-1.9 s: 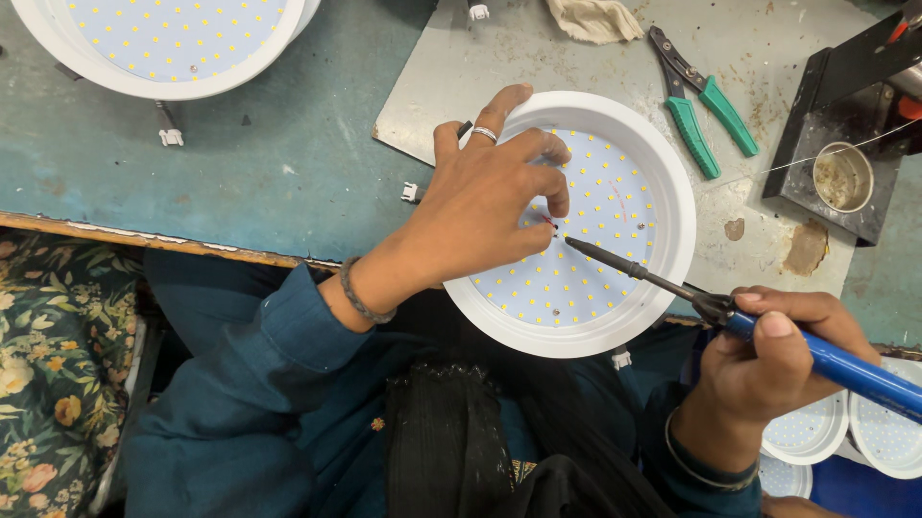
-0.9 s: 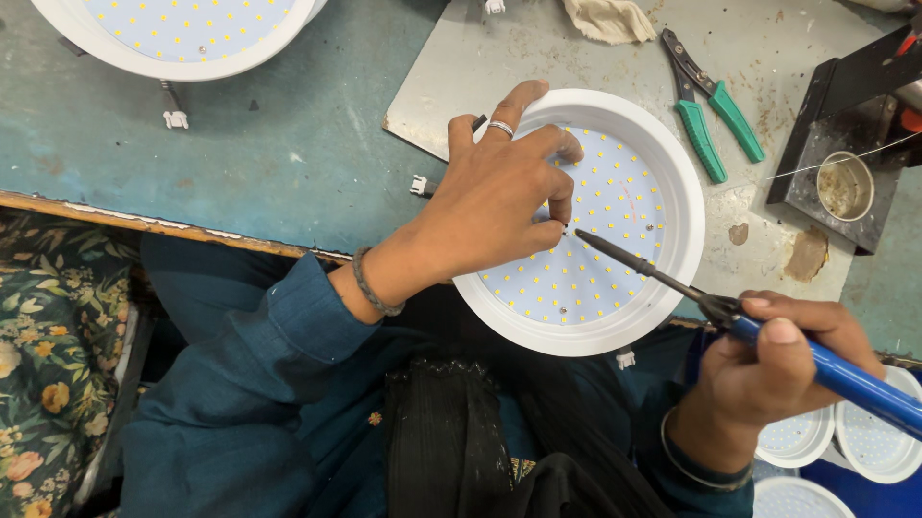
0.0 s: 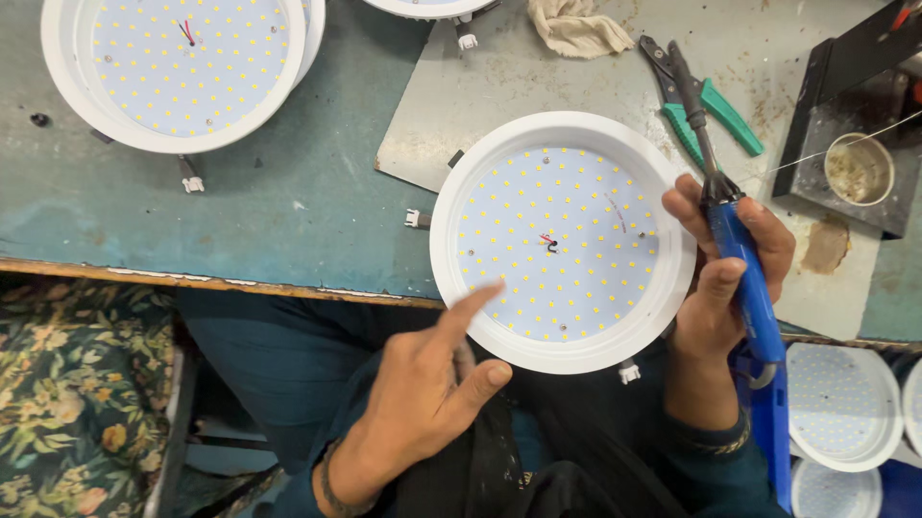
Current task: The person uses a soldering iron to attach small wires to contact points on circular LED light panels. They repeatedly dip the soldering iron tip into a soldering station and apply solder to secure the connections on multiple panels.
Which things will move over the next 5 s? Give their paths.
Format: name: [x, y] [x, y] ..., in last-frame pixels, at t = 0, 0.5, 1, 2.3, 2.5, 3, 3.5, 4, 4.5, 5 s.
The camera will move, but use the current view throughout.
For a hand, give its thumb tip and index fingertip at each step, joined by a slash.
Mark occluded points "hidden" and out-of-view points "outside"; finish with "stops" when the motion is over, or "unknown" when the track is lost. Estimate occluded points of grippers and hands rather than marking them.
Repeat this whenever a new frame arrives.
blue soldering iron: [726, 223] [769, 249] [710, 245] [726, 248] [736, 253] [811, 305] [733, 339] [720, 329] [730, 328] [737, 327]
round white LED panel: [560, 242] [551, 249] [560, 231] [579, 228] [576, 228] [574, 228] [568, 230] [563, 228] stops
left hand: [511, 364]/[495, 286] [473, 183]/[484, 116] [549, 241]/[558, 225] [561, 250]/[557, 246] [557, 247]/[554, 245] [556, 242]/[547, 245] [549, 241]/[541, 246] [543, 240]/[534, 242] stops
right hand: [732, 273]/[747, 215] [738, 298]/[773, 239] [644, 282]/[701, 248] [652, 279]/[720, 251] [664, 282]/[728, 257] [825, 373]/[811, 291] [755, 340]/[758, 332] [722, 320]/[723, 308] [757, 324]/[758, 320] [765, 323]/[758, 323]

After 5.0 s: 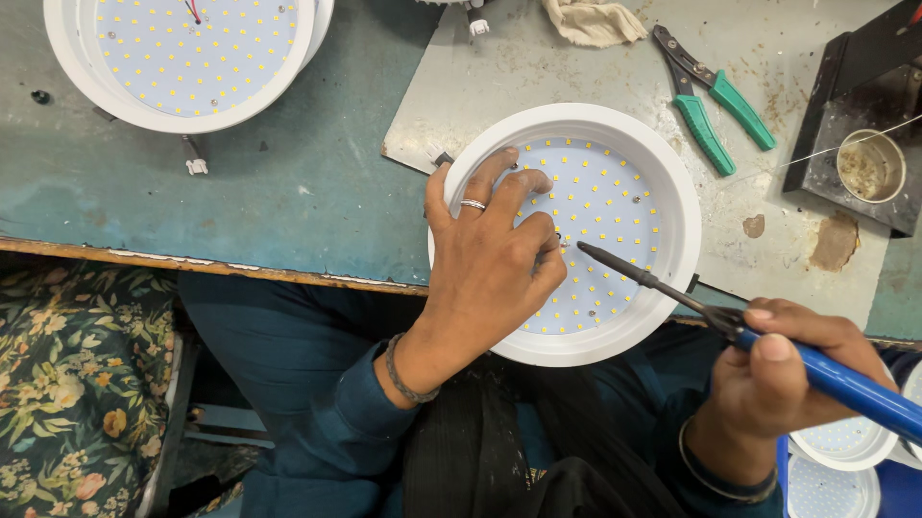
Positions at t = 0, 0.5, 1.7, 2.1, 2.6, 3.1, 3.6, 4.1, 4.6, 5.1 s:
blue soldering iron: [752, 340] [735, 339] [794, 308] [781, 274] [758, 272] [676, 267] [732, 192] [727, 258] [750, 178] [743, 178]
round white LED panel: [566, 235] [566, 235] [584, 245] [533, 32] outside outside outside outside stops
round white LED panel: hidden hidden hidden [562, 249] [562, 249] [561, 242] [584, 247] [592, 230] [606, 223] [602, 223]
left hand: [548, 246]/[539, 249] [549, 246]/[539, 248] [501, 182]/[477, 144] outside outside [533, 249]/[541, 244] [550, 244]/[561, 244] [577, 227]/[577, 223] [575, 243]/[585, 233] [578, 262]/[588, 240]
right hand: [782, 337]/[775, 335] [750, 333]/[751, 317] [814, 349]/[822, 298] [794, 321]/[804, 274] [759, 313]/[782, 268] [630, 295]/[672, 260] [678, 249]/[720, 185] [645, 288]/[725, 245] [690, 243]/[742, 183] [689, 243]/[732, 188]

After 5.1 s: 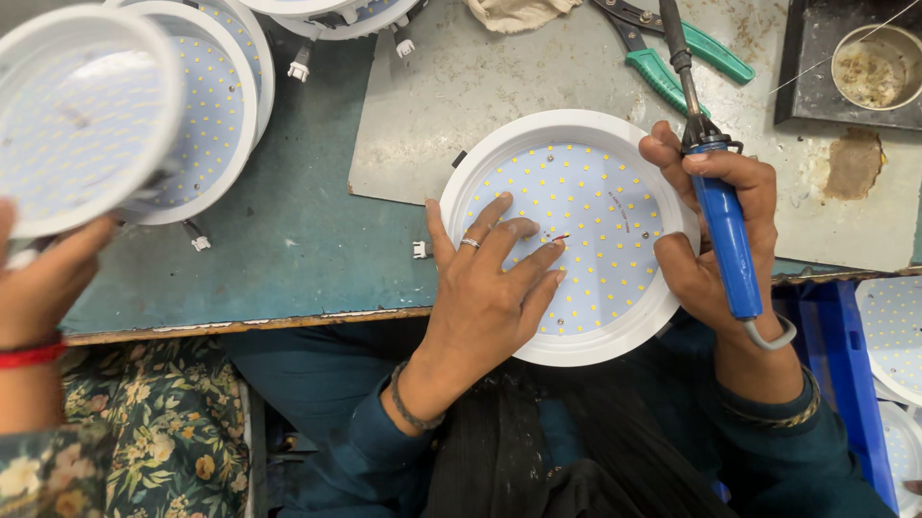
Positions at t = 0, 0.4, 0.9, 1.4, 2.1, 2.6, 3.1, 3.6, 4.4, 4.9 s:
blue soldering iron: [709, 158] [707, 163] [693, 155] [690, 163] [768, 172] outside [784, 347] [757, 335] [831, 343] [772, 321]
left hand: [555, 279]/[560, 256] [558, 267]/[556, 238] [552, 273]/[567, 252] [562, 269]/[558, 260] [551, 269]/[554, 265] [552, 263]/[548, 260] [549, 265]/[539, 262] [542, 262]/[539, 266] [550, 260]/[545, 255] [552, 256]/[548, 248]
right hand: [672, 234]/[693, 175] [672, 237]/[694, 179] [677, 225]/[676, 160] [679, 227]/[673, 165] [705, 223]/[748, 178] outside [798, 348]/[802, 323] [759, 344]/[781, 318] [887, 406]/[895, 314] [800, 319]/[819, 298]

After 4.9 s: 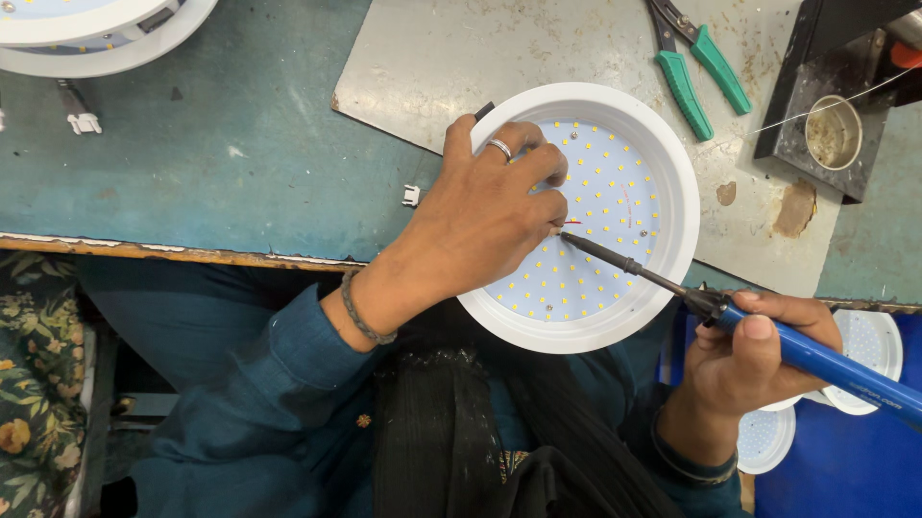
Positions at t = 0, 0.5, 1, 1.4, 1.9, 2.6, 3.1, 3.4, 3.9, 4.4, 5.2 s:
blue soldering iron: [732, 318] [746, 332] [732, 326] [757, 335] [746, 190] [665, 189] [678, 194] [673, 227] [673, 226] [660, 222] [670, 230]
round white LED panel: [566, 219] [563, 220] [560, 219] [558, 223] [560, 232] [532, 218] [542, 209] stops
left hand: [554, 225]/[552, 215] [552, 228]/[546, 219] [554, 227]/[550, 220] [542, 215]/[556, 206] [502, 329]/[478, 305] [530, 220]/[535, 216] [539, 227]/[524, 216] [545, 220]/[534, 215] [537, 216]/[524, 223] [536, 221]/[529, 220] [529, 221]/[520, 226]
right hand: [766, 318]/[767, 303] [782, 330]/[777, 317] [767, 328]/[772, 311] [804, 345]/[788, 320] [728, 252]/[756, 198] [619, 242]/[665, 184] [625, 236]/[677, 195] [613, 252]/[672, 227] [612, 252]/[672, 227] [608, 251]/[662, 224] [620, 250]/[672, 231]

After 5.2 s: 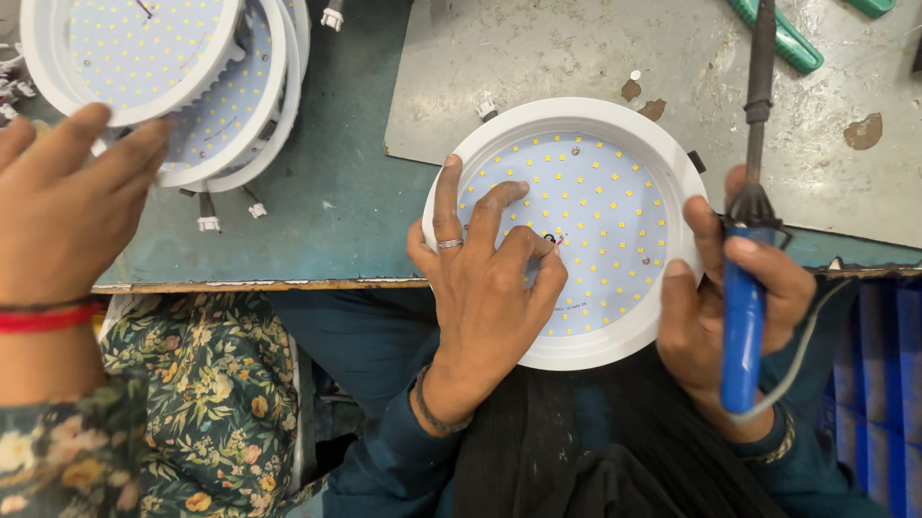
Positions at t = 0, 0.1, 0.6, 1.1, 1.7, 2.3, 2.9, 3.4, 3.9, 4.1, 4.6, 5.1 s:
blue soldering iron: [751, 237] [776, 250] [802, 311] [743, 300] [753, 293] [747, 293] [743, 288] [772, 282] [756, 283] [761, 280] [867, 207] [878, 155]
round white LED panel: [566, 235] [568, 233] [567, 235] [567, 238] [566, 238] [566, 238] [560, 241] [558, 238] [558, 233] [558, 234] [564, 258] outside
left hand: [547, 255]/[536, 264] [551, 252]/[538, 261] [553, 251]/[537, 259] [551, 255]/[537, 264] [550, 253]/[535, 260] [548, 250]/[537, 258] [545, 249]/[534, 257] [545, 249]/[533, 255] [546, 247]/[535, 255] [546, 247]/[535, 255] [454, 219]/[414, 183] [230, 19]/outside
right hand: [688, 265]/[739, 245] [721, 267]/[773, 251] [822, 308]/[838, 294] [765, 292]/[761, 279] [788, 290]/[780, 282] [781, 289]/[779, 274] [772, 278]/[768, 272] [831, 280]/[814, 282] [818, 277]/[809, 282] [814, 274]/[807, 275] outside/[911, 232] outside/[896, 183]

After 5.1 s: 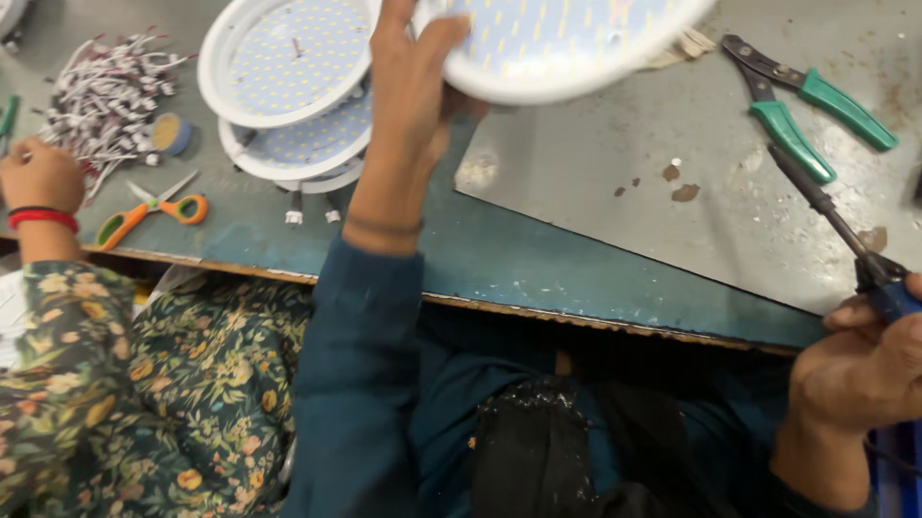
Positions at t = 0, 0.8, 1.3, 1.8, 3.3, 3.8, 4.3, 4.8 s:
blue soldering iron: [876, 273] [886, 285] [876, 320] [585, 172] [921, 254] outside outside outside
round white LED panel: [565, 17] outside stops
stack of round white LED panels: [298, 79] [298, 79] [344, 71] [347, 79] [651, 216] [649, 226] [660, 253] [674, 241]
left hand: [457, 34]/outside [161, 47]/[88, 28] [256, 16]/[313, 20] [286, 72]/[325, 62] [550, 247]/[529, 179] [530, 322]/[445, 190] [620, 263]/[621, 235] [636, 247]/[628, 240]
right hand: [921, 328]/[889, 301] outside/[903, 316] [879, 375]/[904, 336] [567, 209]/[597, 165] [722, 308]/[895, 270] [800, 269]/outside [781, 276]/outside [837, 217]/outside

